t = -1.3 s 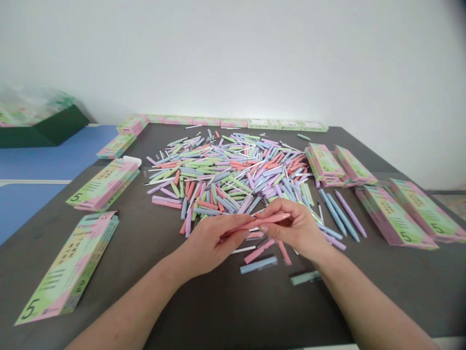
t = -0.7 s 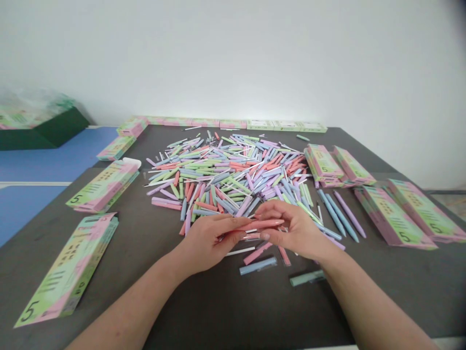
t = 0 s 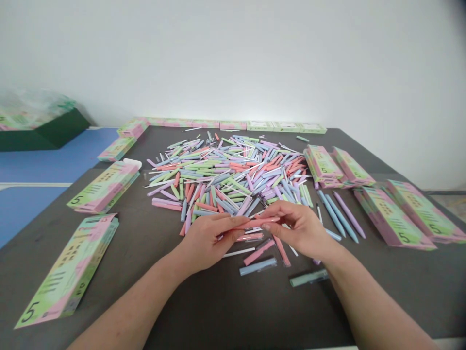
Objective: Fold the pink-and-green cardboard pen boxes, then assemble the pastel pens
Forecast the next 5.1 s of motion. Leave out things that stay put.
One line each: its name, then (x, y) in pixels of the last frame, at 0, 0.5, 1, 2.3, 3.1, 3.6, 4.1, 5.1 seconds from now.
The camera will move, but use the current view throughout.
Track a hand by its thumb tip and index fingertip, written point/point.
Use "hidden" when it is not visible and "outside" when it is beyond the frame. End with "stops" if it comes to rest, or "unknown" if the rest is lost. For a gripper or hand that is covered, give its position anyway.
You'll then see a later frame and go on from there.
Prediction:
coral pink pen: (251, 224) (249, 223) (246, 216) (251, 211) (255, 198) (335, 212) (334, 211) hidden
left hand: (241, 232)/(250, 222) (239, 230)/(248, 221) (235, 220)/(234, 204) (224, 208)/(228, 205) (223, 204)/(217, 188) (221, 208)/(223, 202) (220, 209)/(224, 211) (220, 212)/(227, 214)
right hand: (263, 225)/(261, 222) (262, 226)/(259, 221) (262, 214)/(259, 218) (261, 213)/(256, 213) (267, 207)/(265, 216) (339, 212)/(336, 220) (339, 219)/(346, 220) (311, 211)/(309, 212)

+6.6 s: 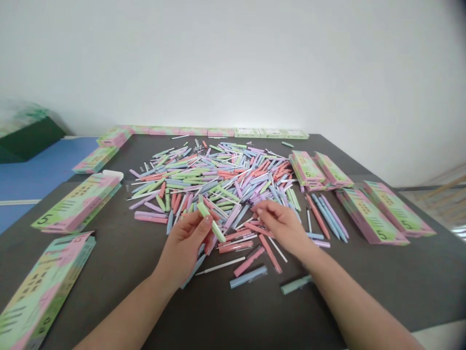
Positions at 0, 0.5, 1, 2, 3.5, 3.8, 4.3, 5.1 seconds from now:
tapered light green pen section: hidden hidden hidden (269, 195) (276, 213) (276, 208) (283, 196) (283, 209)
left hand: (214, 219)/(219, 223) (212, 216)/(217, 224) (215, 217)/(219, 227) (207, 211)/(212, 221) stops
right hand: (259, 211)/(253, 214) (267, 207)/(260, 204) (265, 209)/(262, 203) (273, 193)/(271, 191) (272, 213)/(267, 209) (269, 207)/(267, 207) (288, 189)/(286, 191) (282, 210)/(279, 214)

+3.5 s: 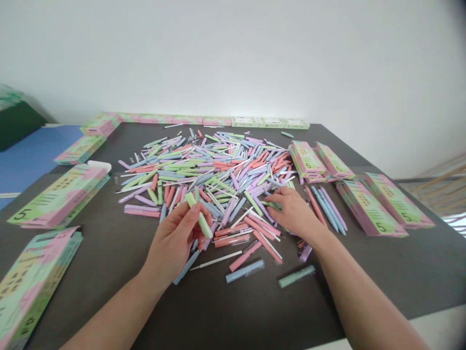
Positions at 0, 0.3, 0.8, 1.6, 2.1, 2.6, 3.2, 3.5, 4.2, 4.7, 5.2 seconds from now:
light green pen barrel: (199, 216) (199, 216) (199, 216) (198, 215) (199, 215) (201, 217) (205, 219) (210, 223) (197, 223) stops
tapered light green pen section: (274, 205) (275, 200) (282, 189) (282, 202) (290, 195) (278, 195) (281, 202) (257, 235) (306, 199) (296, 202) (286, 212)
small green pen plunger: hidden hidden hidden hidden hidden hidden hidden (231, 233) (226, 227) (226, 227) (222, 230)
left hand: (203, 207)/(210, 217) (202, 207)/(209, 217) (203, 207)/(210, 217) (202, 208)/(208, 215) (204, 208)/(210, 217) (205, 210)/(211, 219) (212, 216)/(219, 223) (225, 228)/(227, 224) (218, 224)/(217, 224) (219, 225)/(218, 225) (221, 228)/(223, 226)
right hand: (271, 206)/(265, 202) (267, 200)/(265, 199) (288, 180)/(286, 183) (281, 202)/(278, 207) (288, 196)/(282, 192) (276, 197)/(275, 199) (274, 212)/(275, 222) (237, 244)/(237, 243) (301, 201)/(302, 207) (296, 207)/(298, 207) (265, 216)/(266, 218)

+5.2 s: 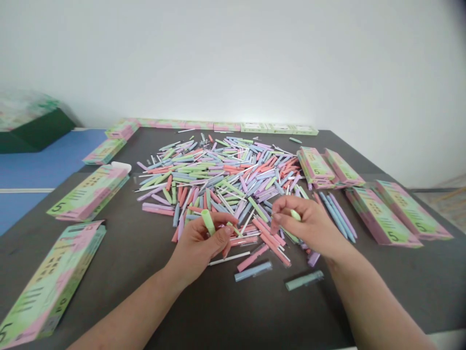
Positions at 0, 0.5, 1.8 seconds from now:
light green pen barrel: (210, 224) (203, 224) (211, 234)
tapered light green pen section: (296, 215) (278, 233) (274, 244)
left hand: (233, 227)/(235, 225) (231, 230)/(233, 226) (243, 238)/(242, 235)
right hand: (275, 218)/(275, 220) (253, 234)/(244, 228) (248, 240)/(244, 232)

